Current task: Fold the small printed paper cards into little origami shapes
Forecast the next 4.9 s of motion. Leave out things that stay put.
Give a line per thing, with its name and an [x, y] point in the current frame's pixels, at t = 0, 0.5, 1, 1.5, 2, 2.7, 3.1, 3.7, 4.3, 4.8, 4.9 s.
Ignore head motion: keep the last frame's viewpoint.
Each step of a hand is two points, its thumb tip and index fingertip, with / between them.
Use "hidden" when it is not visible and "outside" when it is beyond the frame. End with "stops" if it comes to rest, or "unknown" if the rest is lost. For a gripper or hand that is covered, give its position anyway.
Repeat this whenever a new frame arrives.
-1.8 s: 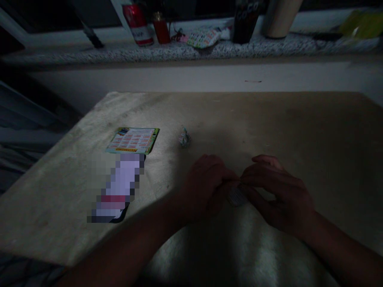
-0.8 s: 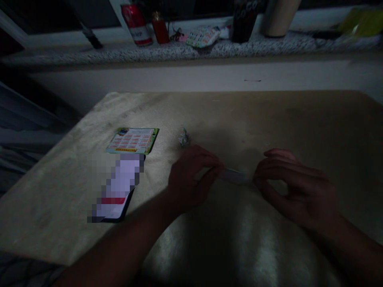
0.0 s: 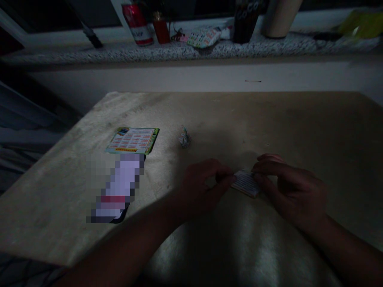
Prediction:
green and white printed paper card: [245, 183] [243, 186] [237, 182] [235, 187] [232, 191] [233, 199] [237, 201] [241, 197] [252, 190] [255, 179] [253, 173]
left hand: [236, 181]/[234, 181] [241, 190]/[241, 191] [228, 181]/[231, 180] [227, 175]/[224, 181] [230, 173]/[224, 179] [238, 184]/[230, 191] [240, 183]/[231, 190] [237, 178]/[224, 194] [237, 194]/[239, 167] [239, 192]/[237, 168] [242, 192]/[236, 170]
right hand: [255, 177]/[254, 177] [248, 186]/[251, 190] [258, 176]/[258, 178] [253, 182]/[252, 185] [249, 193]/[247, 195] [243, 200]/[246, 205] [243, 194]/[242, 199] [244, 188]/[242, 195] [250, 177]/[244, 172] [287, 163]/[249, 160] [276, 181]/[247, 155]

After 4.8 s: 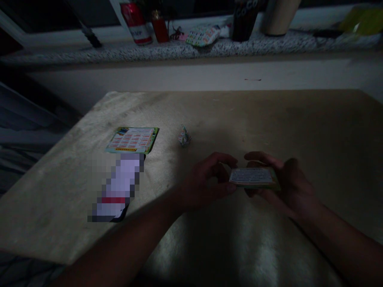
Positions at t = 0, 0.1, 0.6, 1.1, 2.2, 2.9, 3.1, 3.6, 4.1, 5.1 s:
green and white printed paper card: [254, 178] [252, 171] [249, 169] [245, 169] [239, 176] [240, 180] stops
left hand: [238, 191]/[236, 167] [241, 190]/[236, 168] [243, 189]/[238, 174] [230, 180]/[230, 161] [227, 194]/[233, 190] [224, 191]/[232, 192] [223, 190]/[232, 192] [226, 193]/[234, 193] [226, 193]/[231, 194] [229, 187]/[231, 187]
right hand: [286, 162]/[248, 158] [275, 179]/[247, 154] [241, 183]/[246, 150] [252, 176]/[249, 154] [247, 175]/[239, 165] [244, 185]/[234, 178] [243, 187]/[233, 177] [245, 190]/[234, 173] stops

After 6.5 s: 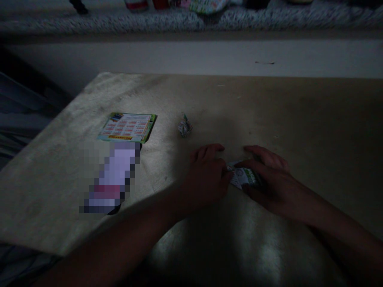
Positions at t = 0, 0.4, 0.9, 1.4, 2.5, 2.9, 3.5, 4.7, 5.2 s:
left hand: [231, 175]/[226, 176] [231, 174]/[225, 177] [231, 173]/[225, 177] [231, 174]/[226, 177] [231, 176]/[231, 176] [230, 177]/[229, 174] [240, 186]/[231, 172] [217, 175]/[215, 171] [228, 183]/[224, 164]
right hand: [249, 185]/[238, 169] [249, 186]/[238, 168] [250, 187]/[237, 169] [249, 187]/[234, 170] [248, 189]/[234, 171] [247, 188]/[233, 170] [250, 186]/[234, 175] [242, 183]/[233, 173] [240, 182]/[242, 157]

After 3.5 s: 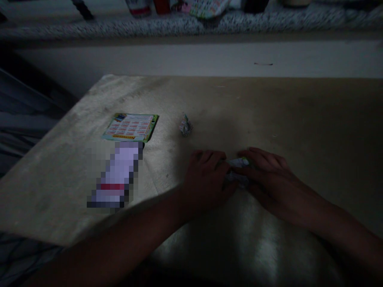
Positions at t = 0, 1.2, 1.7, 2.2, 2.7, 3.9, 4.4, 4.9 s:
green and white printed paper card: [239, 172] [237, 170] [238, 169] [245, 170] [243, 157] [249, 153] [242, 146] [243, 159]
left hand: [239, 183]/[230, 169] [217, 172]/[215, 169] [227, 180]/[224, 161] [232, 180]/[230, 162] [241, 177]/[235, 162] [241, 172]/[230, 155] [236, 167]/[225, 153] [232, 164]/[229, 161]
right hand: [248, 182]/[233, 172] [241, 180]/[233, 171] [239, 179]/[241, 155] [241, 175]/[246, 144] [244, 171]/[250, 152] [245, 173]/[250, 154] [264, 157]/[261, 156] [248, 167]/[252, 173]

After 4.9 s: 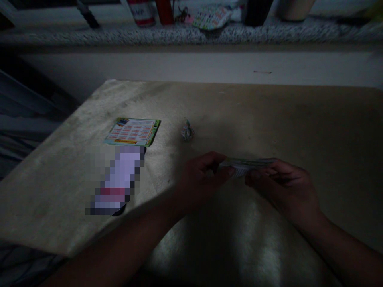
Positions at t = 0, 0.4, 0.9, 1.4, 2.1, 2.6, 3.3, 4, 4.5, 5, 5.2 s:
green and white printed paper card: [245, 166] [245, 169] [239, 178] [248, 173] [244, 195] [249, 192] [246, 164] [241, 161] stops
left hand: [234, 171]/[231, 168] [237, 175]/[232, 173] [238, 177]/[234, 179] [236, 180]/[236, 164] [233, 192]/[247, 185] [235, 200]/[239, 186] [233, 174]/[223, 181] [233, 167]/[222, 173] [236, 167]/[225, 174] [232, 166]/[220, 172] [233, 168]/[222, 174]
right hand: [250, 174]/[254, 180] [246, 177]/[251, 184] [244, 178]/[248, 183] [252, 177]/[250, 176] [262, 188]/[254, 189] [266, 188]/[256, 190] [257, 176]/[260, 185] [257, 170]/[257, 179] [255, 168]/[260, 181] [257, 172]/[254, 189] [255, 171]/[253, 189]

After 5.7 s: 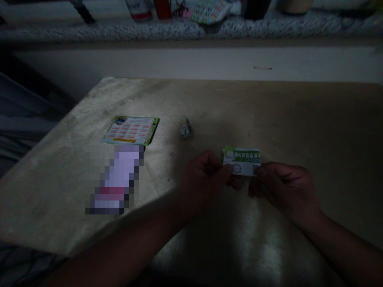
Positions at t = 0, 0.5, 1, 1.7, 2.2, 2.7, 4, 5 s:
green and white printed paper card: [242, 161] [232, 165] [237, 164] [242, 160] [238, 163] [236, 169] [239, 167] [243, 168]
left hand: [236, 166]/[222, 170] [247, 185]/[219, 146] [244, 181]/[229, 144] [238, 176]/[223, 144] [237, 177]/[221, 142] [245, 184]/[227, 143] [247, 180]/[224, 144] [246, 183]/[225, 145]
right hand: [256, 168]/[255, 188] [246, 180]/[250, 194] [252, 173]/[256, 193] [255, 169]/[257, 186] [249, 175]/[258, 185] [245, 182]/[253, 191] [245, 179]/[248, 187] [243, 182]/[238, 177]

